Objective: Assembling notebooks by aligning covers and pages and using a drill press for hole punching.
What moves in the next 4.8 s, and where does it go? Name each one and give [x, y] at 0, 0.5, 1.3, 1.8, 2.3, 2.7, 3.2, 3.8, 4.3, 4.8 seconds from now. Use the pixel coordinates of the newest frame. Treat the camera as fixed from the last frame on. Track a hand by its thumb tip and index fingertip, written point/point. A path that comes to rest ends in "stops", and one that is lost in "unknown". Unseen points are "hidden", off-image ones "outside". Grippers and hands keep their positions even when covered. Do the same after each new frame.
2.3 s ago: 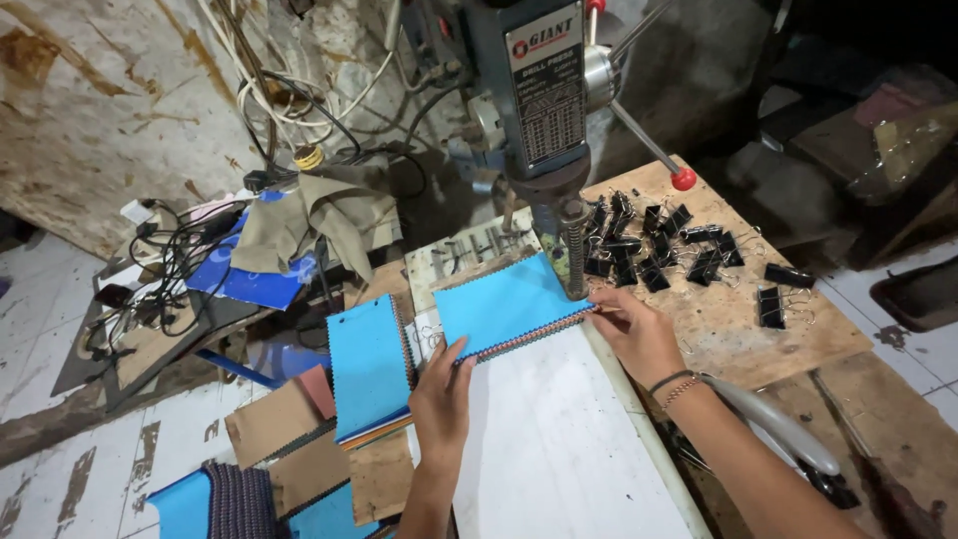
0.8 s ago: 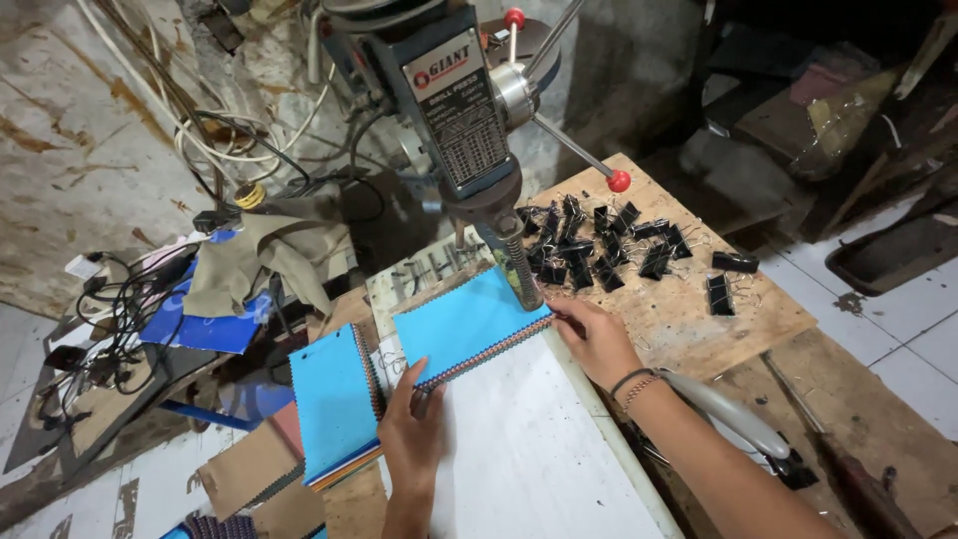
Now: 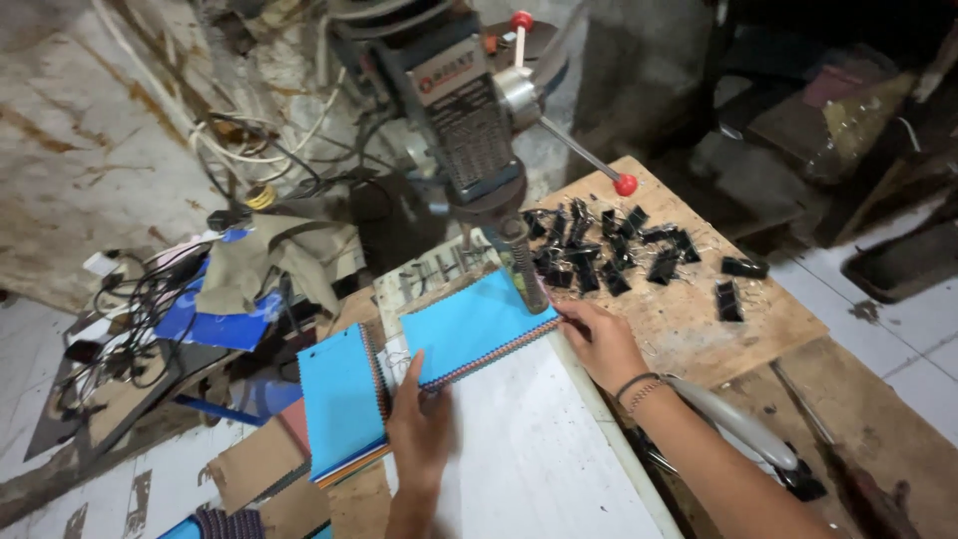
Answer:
clipped stack of blue-topped sheets: [477, 326] [471, 327] [458, 327] [485, 321] stops
drill press feed handle with red knobs: [522, 97] [522, 97] [522, 97] [573, 81] [579, 89] [585, 90] stops
left hand: [442, 387]/[418, 353] [441, 386]/[423, 355] [454, 369]/[436, 339] [517, 306]/[507, 281] stops
right hand: [562, 328]/[555, 307] [561, 330]/[558, 305] [602, 266]/[585, 267] outside [675, 129]/[693, 150] [660, 172]/[675, 184] [624, 182]/[646, 195] [600, 180]/[626, 189] [593, 175]/[616, 187] [584, 171]/[609, 181]

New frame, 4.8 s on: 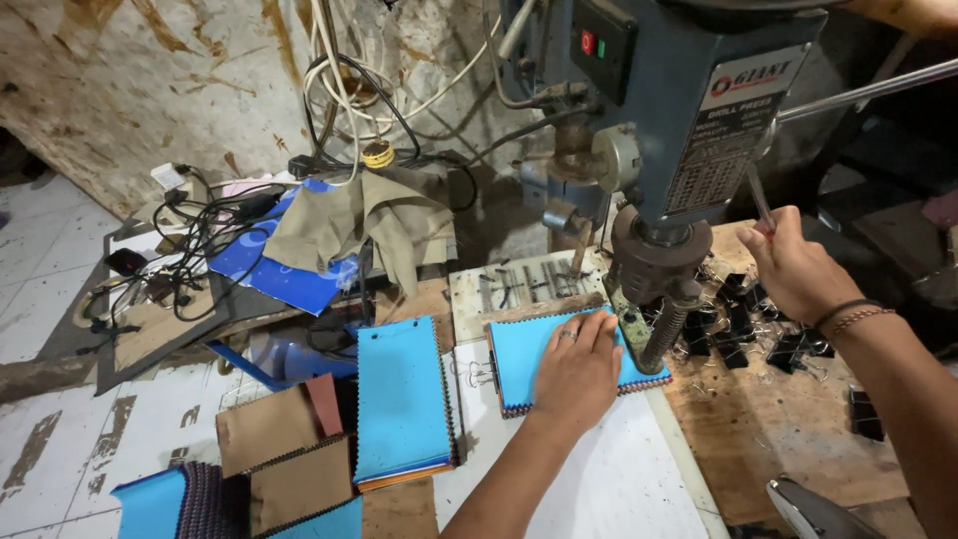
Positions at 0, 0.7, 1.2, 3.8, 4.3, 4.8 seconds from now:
left hand: [621, 351]/[611, 319] [623, 350]/[611, 318] [616, 336]/[612, 317] [555, 362]/[525, 337] [502, 338]/[488, 348] [486, 343]/[482, 363]

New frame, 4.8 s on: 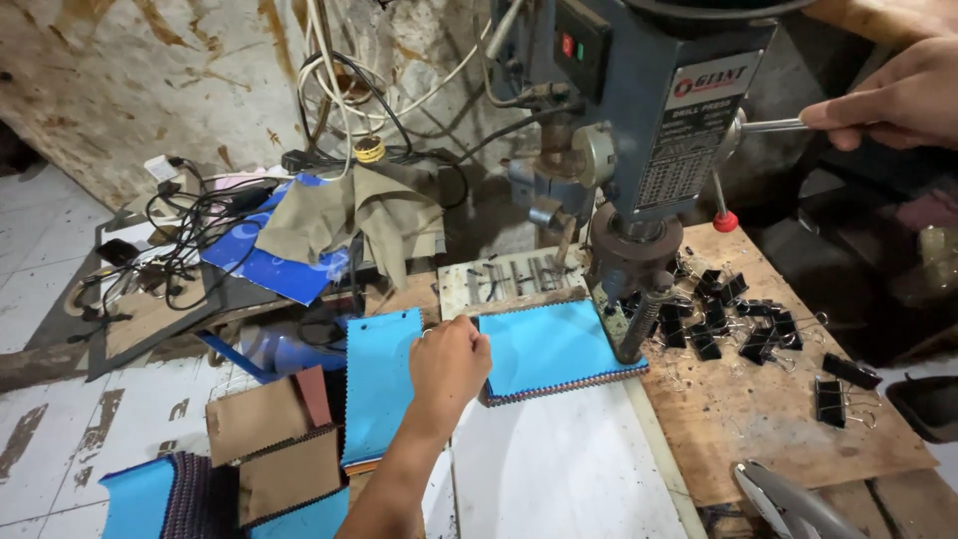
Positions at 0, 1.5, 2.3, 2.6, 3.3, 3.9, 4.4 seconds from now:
left hand: [476, 336]/[471, 355] [508, 371]/[491, 339] stops
right hand: [797, 113]/[856, 150] [804, 134]/[854, 189] [806, 139]/[849, 196] [806, 140]/[848, 197] [803, 148]/[837, 202] [795, 160]/[831, 206] [794, 162]/[831, 212]

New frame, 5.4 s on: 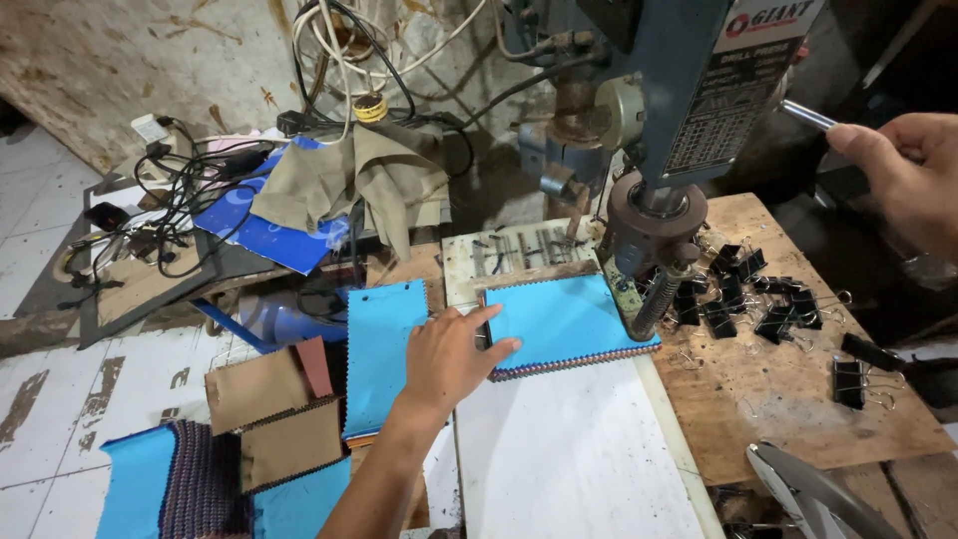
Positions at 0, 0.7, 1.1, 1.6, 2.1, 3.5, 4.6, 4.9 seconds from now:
left hand: [516, 343]/[498, 305] [515, 343]/[497, 305] [515, 343]/[497, 306] [514, 343]/[496, 305] [543, 325]/[522, 298] [614, 304]/[610, 310] [584, 320]/[592, 298] [583, 316]/[590, 299]
right hand: [834, 125]/[864, 180] [831, 130]/[852, 184] [831, 132]/[853, 191] [831, 129]/[852, 187] [828, 133]/[849, 184] [827, 136]/[840, 195] [827, 138]/[848, 198] [826, 138]/[860, 206]

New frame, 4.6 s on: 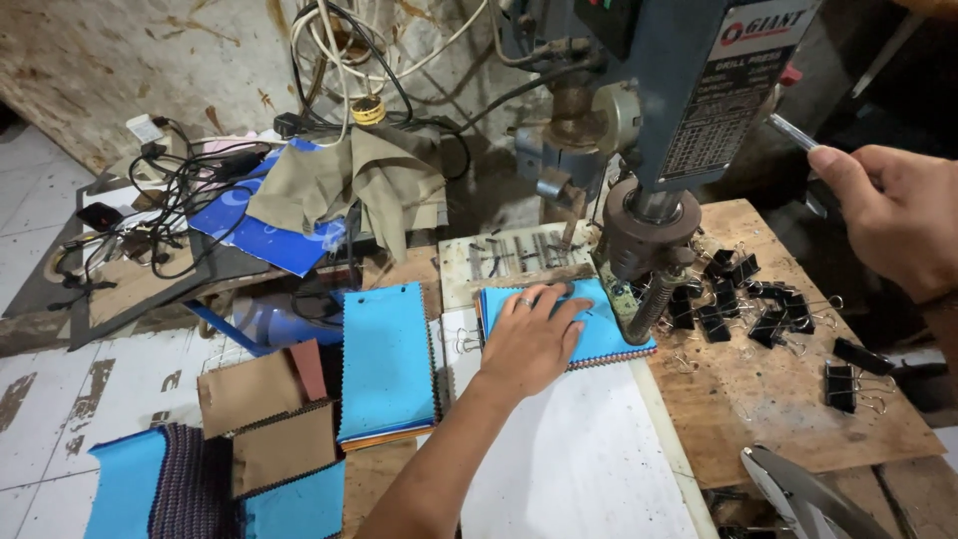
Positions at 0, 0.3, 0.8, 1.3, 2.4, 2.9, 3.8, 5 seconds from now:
left hand: [579, 324]/[587, 302] [579, 320]/[586, 303] [667, 351]/[650, 379] [569, 333]/[550, 297] stops
right hand: [819, 146]/[839, 205] [818, 146]/[850, 213] [815, 150]/[841, 211] [817, 149]/[857, 221] [820, 153]/[844, 215] [818, 153]/[841, 211] [816, 154]/[822, 196] [809, 160]/[821, 202]

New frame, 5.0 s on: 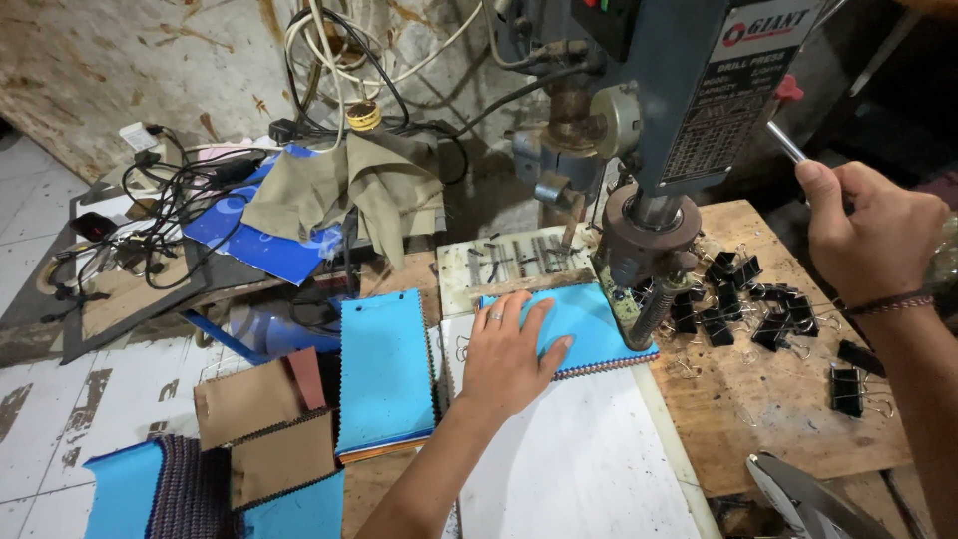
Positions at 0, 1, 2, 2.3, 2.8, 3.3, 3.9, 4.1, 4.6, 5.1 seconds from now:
drill press feed handle with red knobs: [772, 124] [767, 127] [764, 130] [764, 133] [763, 134] [769, 135] [769, 137] [768, 138] [768, 141] [769, 145]
right hand: [808, 162]/[821, 205] [803, 166]/[820, 220] [782, 175]/[803, 225] [776, 177]/[809, 231] [778, 180]/[803, 231] [782, 178]/[804, 231] [771, 184]/[798, 234] [772, 184]/[799, 234] [772, 182]/[794, 234] [769, 181]/[788, 234]

